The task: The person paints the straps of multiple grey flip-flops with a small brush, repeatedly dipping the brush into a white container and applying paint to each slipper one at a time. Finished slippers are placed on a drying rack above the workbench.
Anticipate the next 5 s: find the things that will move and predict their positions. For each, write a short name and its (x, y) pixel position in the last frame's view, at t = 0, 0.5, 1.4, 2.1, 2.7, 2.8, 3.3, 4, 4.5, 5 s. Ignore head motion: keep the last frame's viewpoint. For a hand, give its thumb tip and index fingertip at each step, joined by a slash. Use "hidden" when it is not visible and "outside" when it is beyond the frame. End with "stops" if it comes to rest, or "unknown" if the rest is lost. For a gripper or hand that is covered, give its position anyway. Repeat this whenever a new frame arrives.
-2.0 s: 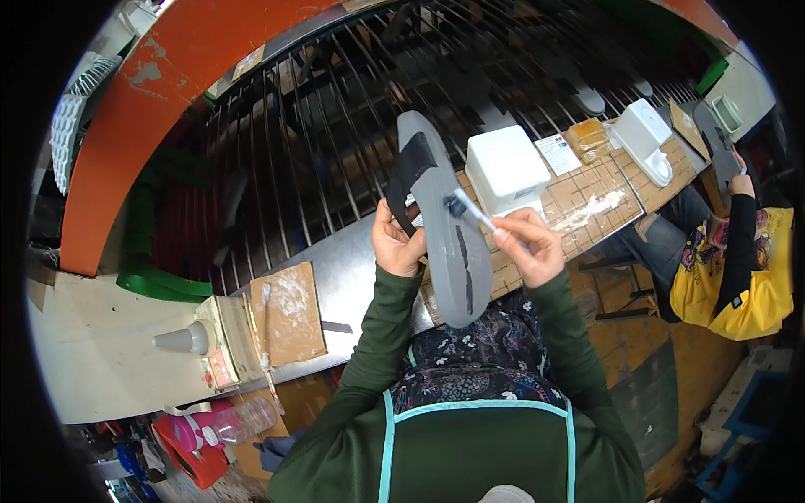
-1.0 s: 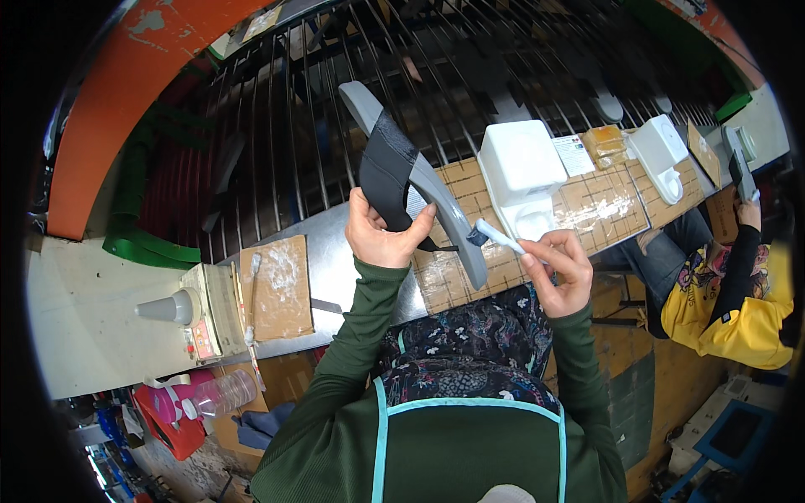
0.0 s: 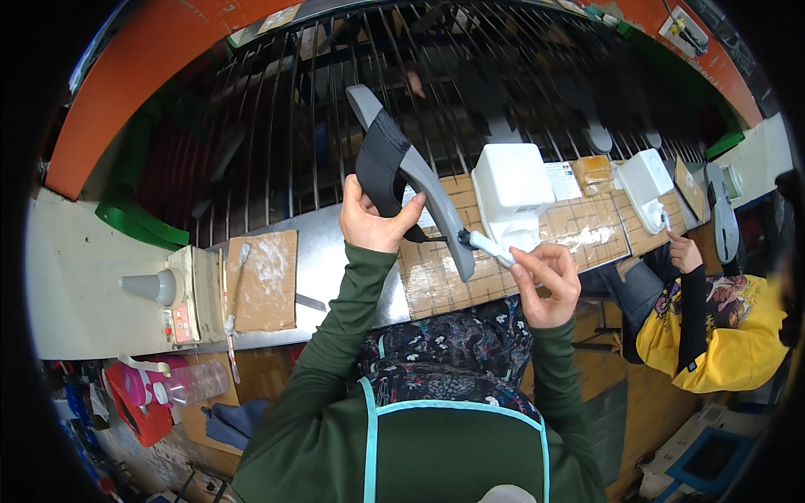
grey flip-flop with black strap: (407, 174) (411, 174) (458, 171) (435, 165) (416, 178) (415, 180) (395, 181) (393, 191) (426, 222) (409, 212)
white toothbrush with dark bristles: (501, 254) (511, 241) (527, 178) (500, 173) (484, 181) (481, 183) (489, 185) (433, 236) (480, 187) (501, 180)
left hand: (420, 196)/(385, 173) (423, 177)/(397, 166) (452, 145)/(446, 163) (427, 141)/(446, 154) (414, 156)/(430, 169) (413, 157)/(429, 171) (397, 161)/(417, 167) (368, 201)/(380, 177) (387, 247)/(401, 222) (359, 236)/(376, 227)
right hand: (511, 269)/(515, 249) (518, 257)/(524, 237) (532, 199)/(536, 176) (517, 186)/(511, 166) (505, 187)/(493, 173) (502, 188)/(491, 174) (495, 194)/(488, 176) (448, 254)/(446, 232) (490, 210)/(497, 188) (501, 202)/(504, 183)

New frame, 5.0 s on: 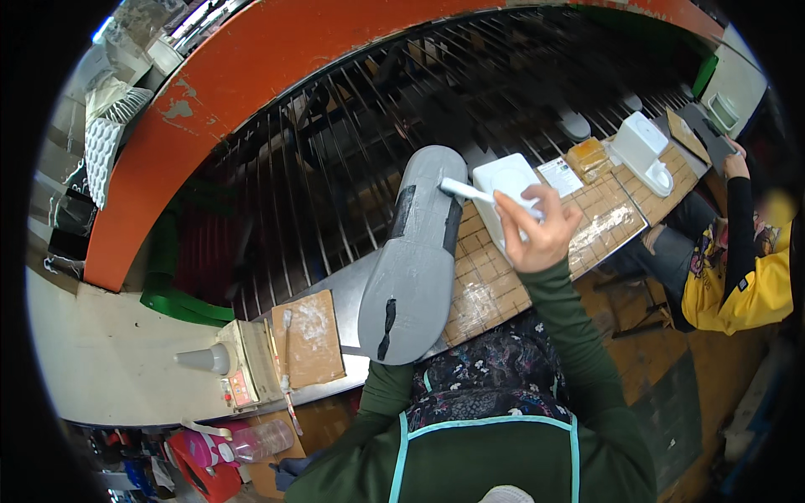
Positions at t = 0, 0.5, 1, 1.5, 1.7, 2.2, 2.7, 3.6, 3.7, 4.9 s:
grey flip-flop with black strap: (416, 251) (315, 208) (332, 198) (337, 203) (327, 205) stops
grey flip-flop with black strap: (456, 138) (456, 138) (456, 138) (456, 138) (456, 138) (456, 134) (430, 138) (433, 279) (433, 278) (460, 269)
white toothbrush with dark bristles: (489, 199) (604, 222) (608, 224) (606, 228) (605, 228) (600, 230) (601, 228) (559, 249) (560, 251) (502, 256)
left hand: (382, 282)/(397, 271) (325, 209)/(336, 211) (342, 187)/(347, 195) (344, 190)/(344, 204) (380, 182)/(370, 196) (478, 155)/(441, 144) (409, 166)/(392, 149) (443, 322)/(433, 300) (447, 324)/(434, 296) (445, 317)/(461, 270)
right hand: (496, 219)/(492, 201) (610, 226)/(606, 210) (612, 227)/(610, 214) (610, 230)/(607, 219) (611, 232)/(607, 220) (603, 234)/(599, 222) (603, 234)/(598, 222) (568, 256)/(566, 249) (570, 258)/(567, 251) (513, 268)/(513, 250)

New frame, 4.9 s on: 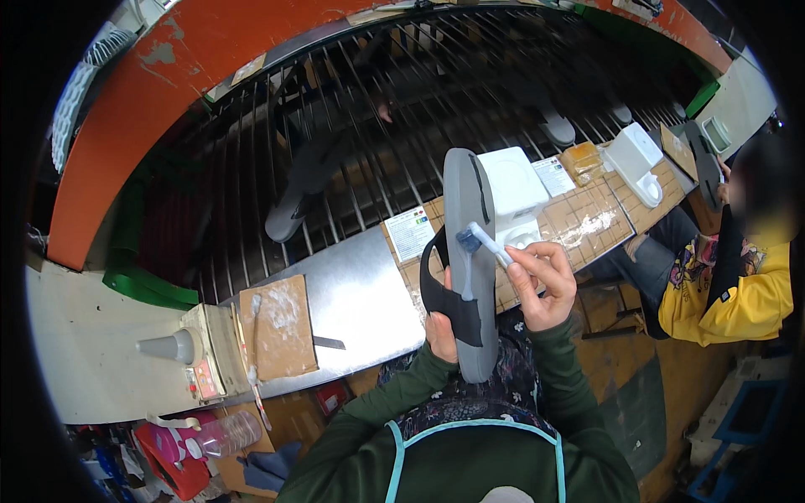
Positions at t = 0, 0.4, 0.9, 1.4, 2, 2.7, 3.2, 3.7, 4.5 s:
white toothbrush with dark bristles: (498, 251) (515, 217) (536, 200) (544, 214) (545, 213) (550, 204) (544, 217) (534, 225) (539, 203)
left hand: (432, 313)/(448, 263) (444, 326)/(447, 270) (451, 323)/(461, 269) (453, 323)/(469, 278) (451, 315)/(465, 268) (452, 312)/(471, 274) (452, 294)/(469, 261) (447, 282)/(451, 245) (446, 284)/(458, 247)
right hand: (509, 266)/(511, 246) (525, 233)/(524, 214) (544, 214)/(548, 194) (550, 224)/(552, 205) (548, 225)/(551, 204) (560, 214)/(559, 196) (552, 228)/(552, 208) (543, 235)/(543, 215) (553, 218)/(552, 199)

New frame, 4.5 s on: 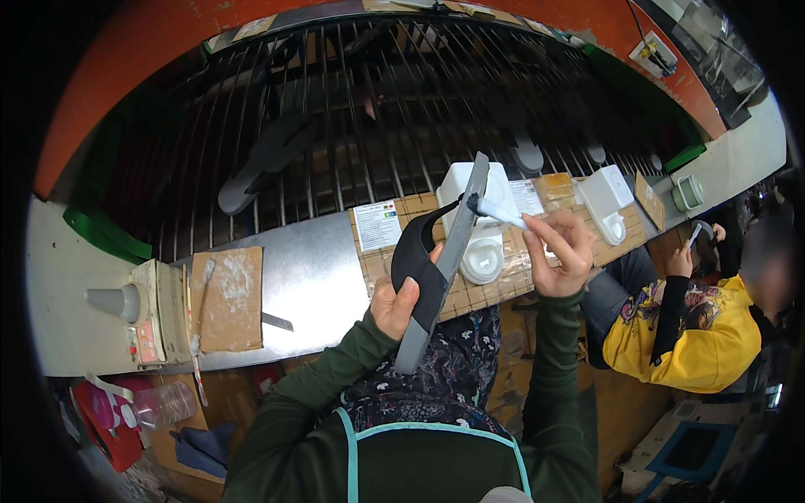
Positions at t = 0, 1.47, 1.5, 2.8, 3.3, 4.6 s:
grey flip-flop with black strap: (438, 263) (431, 260) (431, 260) (419, 253) (430, 259) (429, 250)
white toothbrush with dark bristles: (514, 219) (490, 257) (490, 257) (457, 300) (466, 285) (469, 292)
left hand: (412, 280)/(426, 246) (404, 261)/(421, 233) (404, 261)/(422, 233) (378, 243)/(403, 209) (396, 255)/(423, 229) (399, 244)/(422, 218)
right hand: (524, 235)/(528, 217) (498, 268)/(500, 250) (498, 268)/(499, 251) (461, 315)/(459, 301) (470, 298)/(475, 283) (476, 304)/(481, 286)

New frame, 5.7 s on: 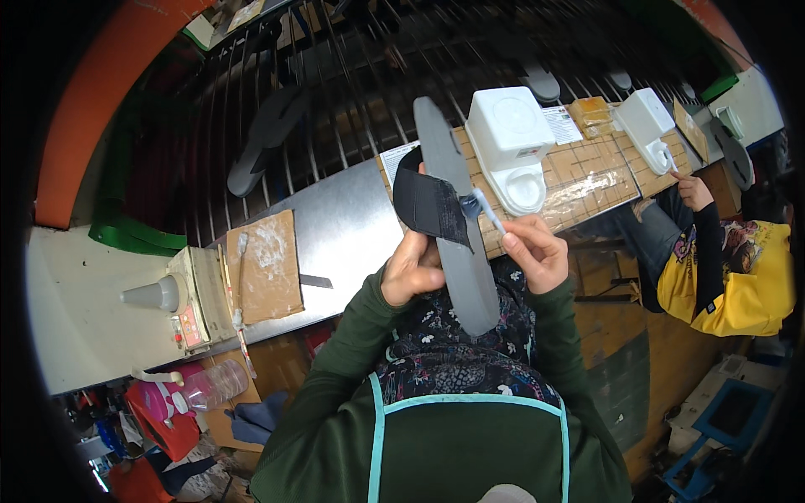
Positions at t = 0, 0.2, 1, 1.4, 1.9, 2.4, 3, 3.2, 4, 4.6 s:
grey flip-flop with black strap: (448, 211) (435, 207) (432, 192) (444, 194) (444, 184) (433, 168) (437, 156) (442, 151) (456, 172) (489, 235)
white toothbrush with dark bristles: (496, 220) (496, 250) (509, 241) (515, 237) (518, 240) (513, 236) (518, 210) (520, 197) (513, 153) (505, 175)
left hand: (437, 264)/(427, 180) (461, 294)/(418, 175) (463, 287)/(434, 175) (460, 297)/(446, 177) (456, 289)/(440, 150) (447, 265)/(422, 124) (450, 209)/(421, 104) (452, 179)/(430, 107) (393, 137)/(465, 149) (422, 171)/(490, 208)
right hand: (504, 241)/(498, 224) (508, 269)/(499, 253) (525, 257)/(524, 237) (529, 247)/(529, 226) (532, 246)/(527, 228) (529, 242)/(522, 224) (533, 218)/(528, 198) (538, 205)/(532, 184) (538, 161)/(525, 140) (532, 175)/(514, 157)

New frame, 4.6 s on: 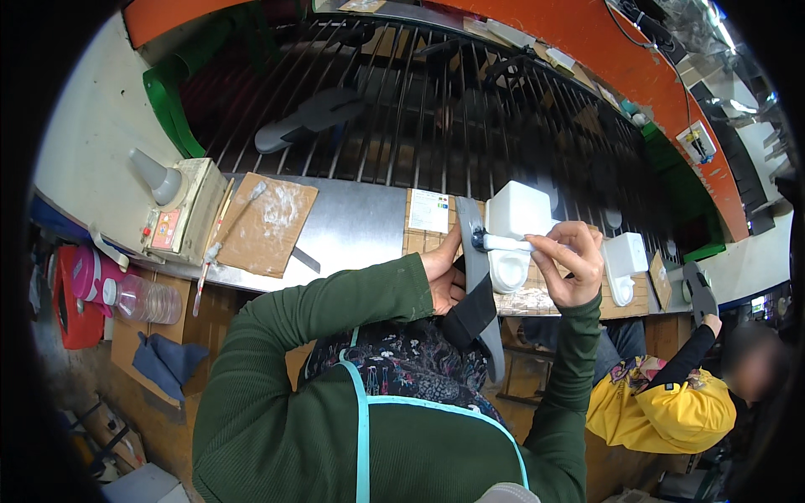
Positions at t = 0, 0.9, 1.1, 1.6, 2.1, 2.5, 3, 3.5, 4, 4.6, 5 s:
grey flip-flop with black strap: (478, 289) (473, 305) (473, 305) (473, 305) (477, 306) (458, 301) (446, 241) (435, 209) (415, 235) (434, 227) (470, 238)
white toothbrush with dark bristles: (519, 245) (508, 265) (507, 270) (510, 281) (504, 263) (509, 274) (550, 337) (501, 331) (525, 293) (518, 300) (524, 278)
left hand: (455, 216)/(485, 271) (442, 224)/(481, 284) (443, 230)/(481, 273) (445, 228)/(483, 272) (470, 250)/(493, 276) (432, 237)/(461, 245) (382, 170)/(416, 175) (419, 223)/(418, 202) (389, 224)/(396, 208) (412, 226)/(415, 206) (456, 251)/(453, 233)
right hand: (536, 254)/(533, 235) (520, 274)/(518, 257) (521, 277)/(518, 261) (522, 286)/(521, 271) (515, 268)/(513, 254) (522, 280)/(524, 265) (516, 333)/(499, 315) (462, 329)/(456, 308) (531, 301)/(534, 299) (527, 306)/(520, 310) (524, 293)/(529, 286)

